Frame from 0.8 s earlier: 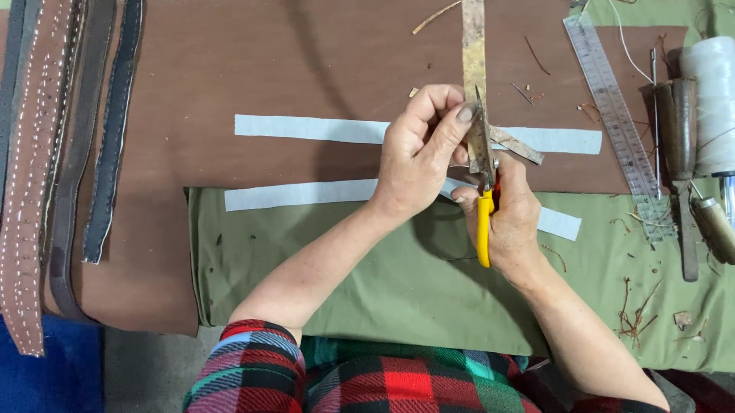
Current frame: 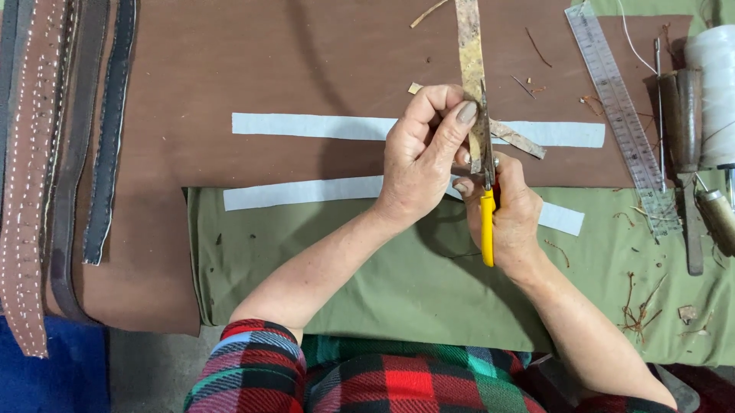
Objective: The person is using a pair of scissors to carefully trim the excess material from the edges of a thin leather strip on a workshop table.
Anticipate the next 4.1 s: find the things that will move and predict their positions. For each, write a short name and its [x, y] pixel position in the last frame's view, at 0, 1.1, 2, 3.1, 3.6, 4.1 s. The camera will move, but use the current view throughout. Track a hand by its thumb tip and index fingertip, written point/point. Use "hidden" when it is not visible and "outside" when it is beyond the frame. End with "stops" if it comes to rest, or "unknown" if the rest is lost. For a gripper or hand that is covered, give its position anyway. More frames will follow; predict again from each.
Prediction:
long mottled tan leather strip: [472, 64] [464, 78] [439, 62] [461, 81] stops
left hand: [468, 112]/[472, 114] [457, 102]/[458, 108] [435, 85]/[437, 95] [455, 100]/[453, 113] [456, 109]/[461, 113] [459, 109]/[460, 115]
right hand: [455, 179]/[476, 158] [455, 186]/[491, 158] [445, 216]/[483, 159] [442, 209]/[481, 162] [452, 185]/[480, 158] [455, 181]/[474, 163]

